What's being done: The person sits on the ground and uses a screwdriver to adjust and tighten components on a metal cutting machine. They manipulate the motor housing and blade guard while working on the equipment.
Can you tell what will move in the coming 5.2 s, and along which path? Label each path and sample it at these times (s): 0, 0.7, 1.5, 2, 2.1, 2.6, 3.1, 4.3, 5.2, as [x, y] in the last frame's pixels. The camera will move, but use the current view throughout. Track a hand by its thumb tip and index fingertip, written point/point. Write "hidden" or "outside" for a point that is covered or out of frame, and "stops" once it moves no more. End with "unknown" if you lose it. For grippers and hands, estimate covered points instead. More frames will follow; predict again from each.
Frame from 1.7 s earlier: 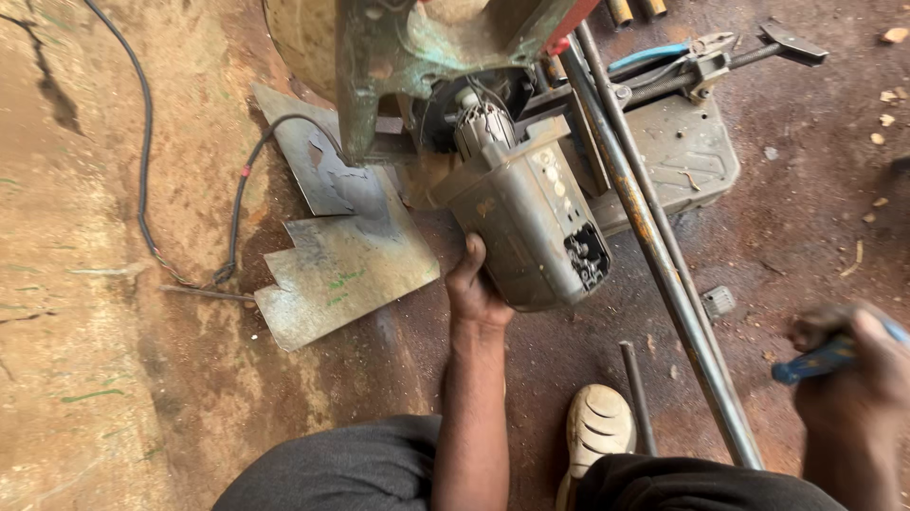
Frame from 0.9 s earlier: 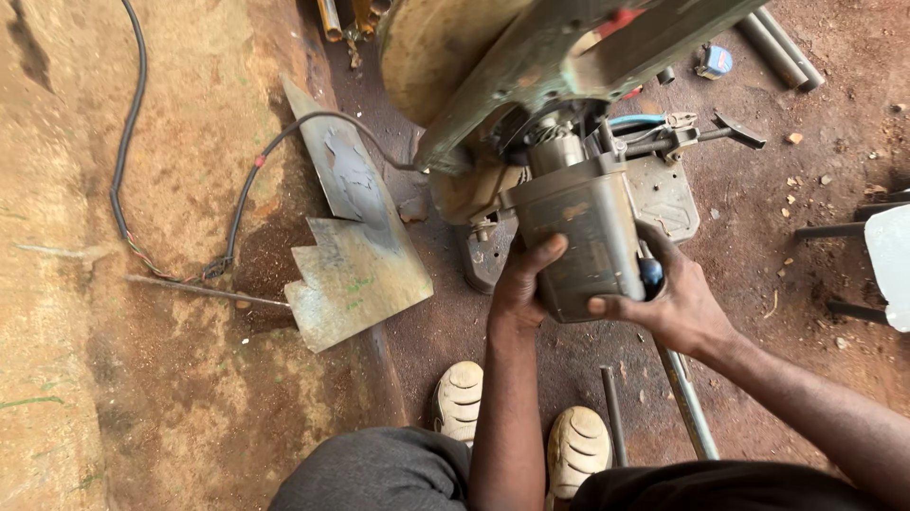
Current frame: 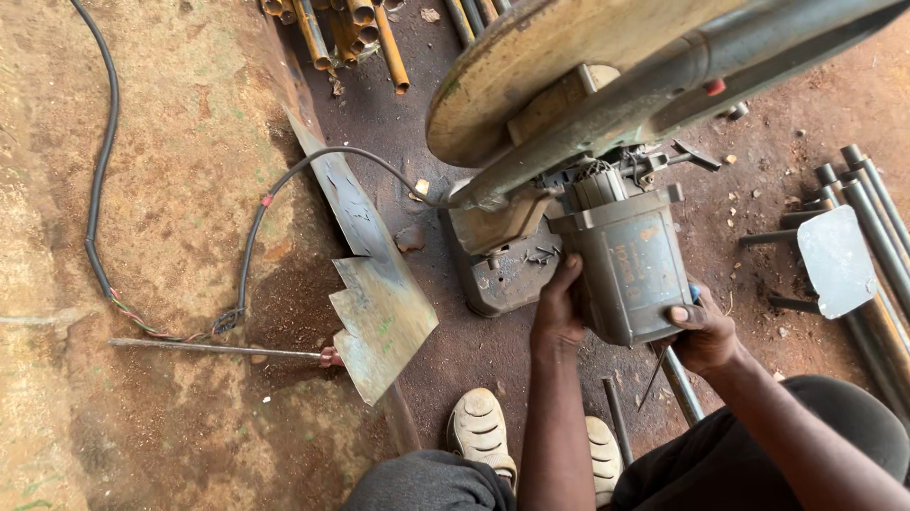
grey motor housing: [628, 267] [646, 262] [642, 249] [648, 249] [650, 248] [646, 243] [651, 213] [665, 222] [665, 221]
blue-handled screwdriver: [684, 309] [675, 340] [649, 410] [706, 330] [689, 325] [722, 370] [642, 349] [480, 296] [474, 291]
left hand: [574, 260]/[594, 238] [602, 257]/[617, 237] [607, 241]/[626, 225] [608, 237]/[635, 228] [606, 237]/[632, 228] [609, 243]/[630, 233] [602, 237]/[631, 228] [592, 238]/[627, 227] [589, 239]/[626, 228]
right hand: [676, 312]/[647, 293] [703, 294]/[657, 281] [622, 379]/[625, 359] [609, 350]/[605, 325] [608, 346]/[615, 330] [619, 395]/[607, 344] [616, 384]/[609, 373] [479, 328]/[482, 315] [477, 326]/[477, 312]

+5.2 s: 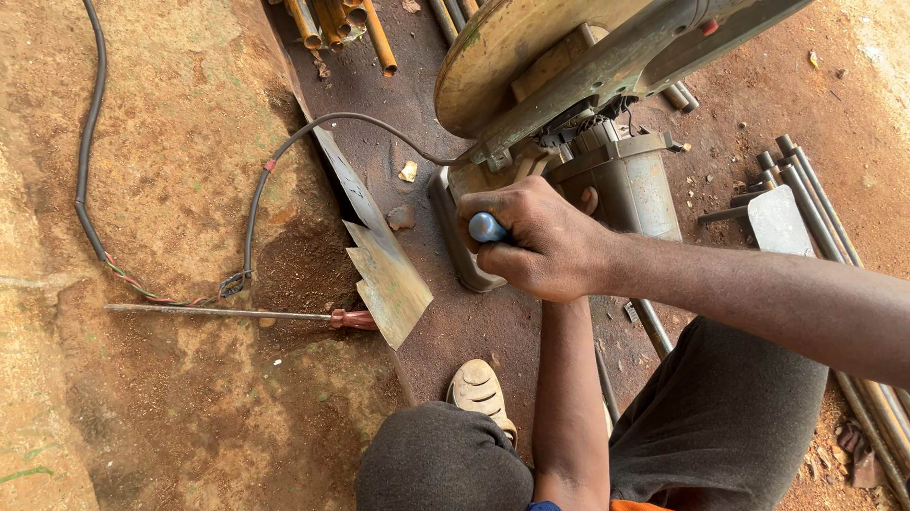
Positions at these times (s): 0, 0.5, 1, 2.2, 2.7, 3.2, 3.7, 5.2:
grey motor housing: [630, 187] [630, 189] [629, 191] [632, 190] [629, 195] [618, 183] [592, 218] [575, 215]
blue-handled screwdriver: [486, 227] [484, 229] [476, 238] [477, 274] [467, 272] [561, 219] [712, 256] [593, 289]
left hand: [565, 206]/[594, 197] [561, 207]/[592, 198] [558, 208]/[591, 197] [559, 210]/[598, 198] [558, 210]/[600, 198] [558, 203]/[610, 204] [543, 207]/[570, 189] [513, 211]/[550, 195]
right hand: [490, 259]/[490, 247] [488, 259]/[492, 248] [484, 268]/[489, 252] [481, 287]/[455, 258] [463, 294]/[443, 276] [524, 260]/[521, 241] [660, 261]/[690, 225] [550, 280]/[653, 229]

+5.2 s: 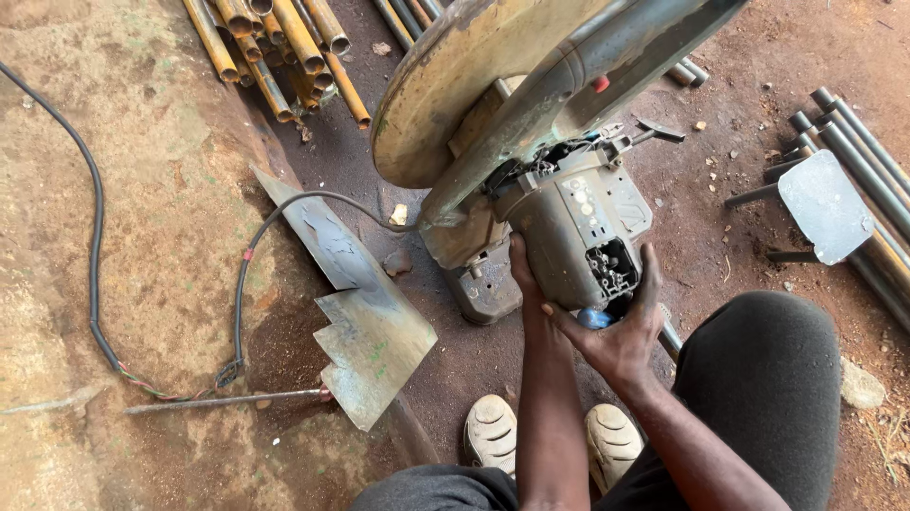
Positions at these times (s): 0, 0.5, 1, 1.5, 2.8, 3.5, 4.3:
blue-handled screwdriver: [593, 318] [601, 322] [604, 309] [596, 316] [623, 303] [614, 297] [632, 307]
left hand: [509, 237]/[551, 209] [506, 239]/[548, 207] [514, 230]/[550, 211] [510, 227]/[539, 208] [509, 225]/[536, 203] [517, 170]/[476, 143] [505, 194]/[463, 156]
right hand: [548, 311]/[652, 247] [553, 311]/[644, 248] [557, 302]/[642, 246] [540, 304]/[640, 254] [554, 301]/[638, 240] [553, 289]/[634, 243] [588, 303]/[627, 255]

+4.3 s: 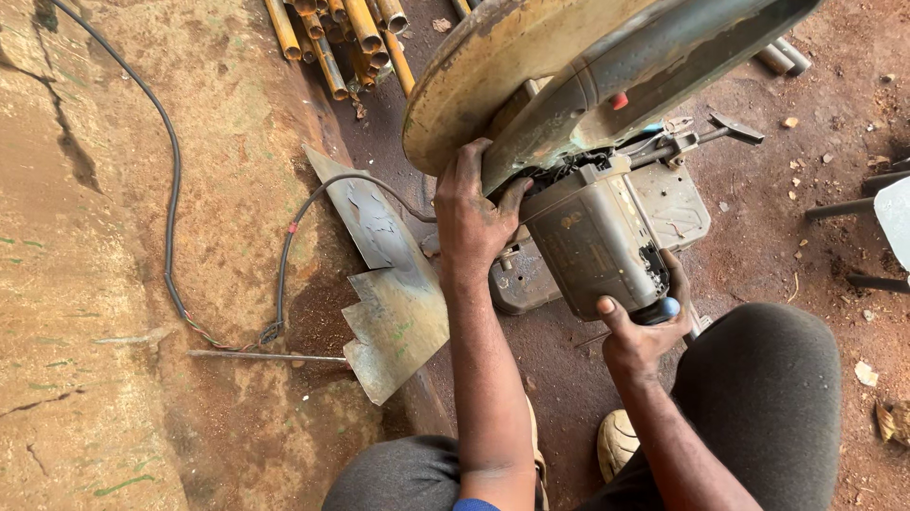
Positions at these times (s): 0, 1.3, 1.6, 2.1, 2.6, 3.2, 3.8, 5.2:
blue-handled screwdriver: [658, 311] [639, 309] [624, 310] [630, 302] [628, 309] [642, 307] [633, 308] [630, 320]
left hand: [533, 183]/[491, 142] [536, 231]/[562, 212] [528, 228]/[560, 212] [540, 218]/[558, 207] [527, 224]/[556, 210] [546, 223]/[555, 200] [536, 220]/[555, 199] [540, 235]/[569, 209]
right hand: [608, 301]/[664, 255] [585, 290]/[666, 251] [571, 291]/[664, 255] [574, 287]/[664, 251] [564, 292]/[659, 254] [578, 287]/[657, 254] [563, 307]/[654, 257] [563, 314]/[663, 274]

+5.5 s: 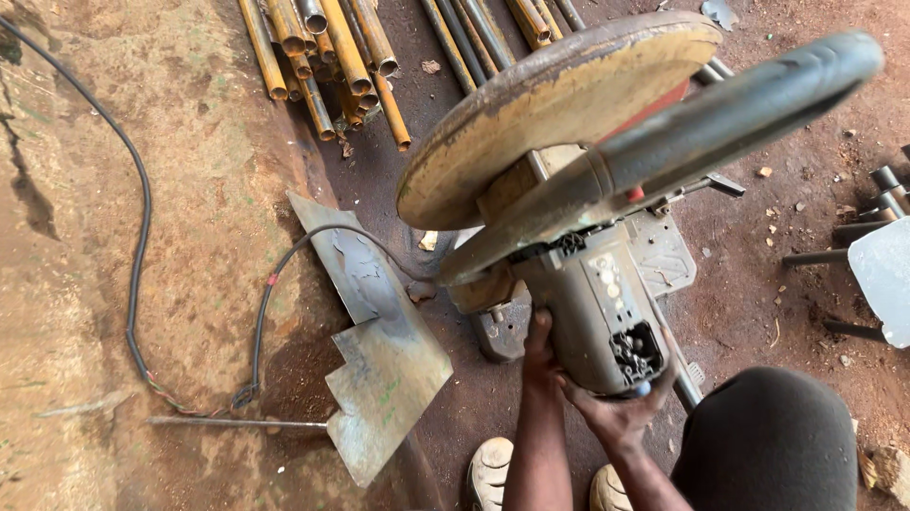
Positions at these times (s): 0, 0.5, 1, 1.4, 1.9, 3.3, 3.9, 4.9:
grey motor housing: [594, 312] [621, 350] [636, 371] [646, 371] [620, 358] [575, 309] [588, 313] [577, 305]
blue-handled screwdriver: [641, 387] [673, 426] hidden hidden hidden [644, 222] [620, 229] [632, 236]
left hand: [547, 318]/[567, 280] [550, 331]/[563, 298] [549, 331]/[568, 301] [545, 328]/[569, 298] [542, 320]/[573, 291] [542, 294]/[599, 265] [543, 292]/[605, 261] [516, 292]/[549, 263]
right hand: [564, 383]/[671, 346] [587, 416]/[659, 364] [540, 380]/[592, 329] [608, 381]/[656, 337] [633, 380]/[660, 345] [618, 232]/[607, 226] [618, 256]/[596, 245] [628, 262]/[593, 218]

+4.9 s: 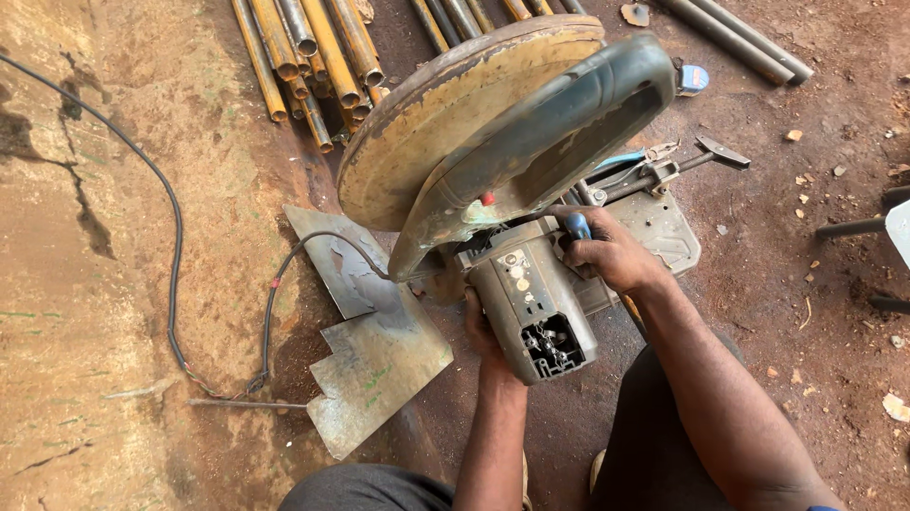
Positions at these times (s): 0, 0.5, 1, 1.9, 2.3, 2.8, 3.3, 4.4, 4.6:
grey motor housing: [528, 304] [523, 306] [528, 299] [535, 288] [536, 278] [532, 282] [531, 290] stops
blue-handled screwdriver: [579, 231] [611, 218] [597, 219] [603, 281] [605, 263] [597, 270] [595, 284] [587, 281] [586, 286]
left hand: [461, 293]/[502, 262] [465, 294]/[498, 273] [464, 285]/[503, 256] [481, 275]/[515, 250] [484, 276]/[508, 250] [485, 277]/[491, 246] [485, 285]/[518, 256] [468, 272]/[505, 246] [469, 273]/[503, 247]
right hand: [570, 259]/[542, 214] [586, 240]/[558, 217] [586, 241]/[553, 216] [562, 317]/[570, 257] [580, 286]/[577, 253] [569, 304]/[588, 246] [552, 327]/[575, 247] [533, 322]/[573, 240] [534, 323]/[564, 247]

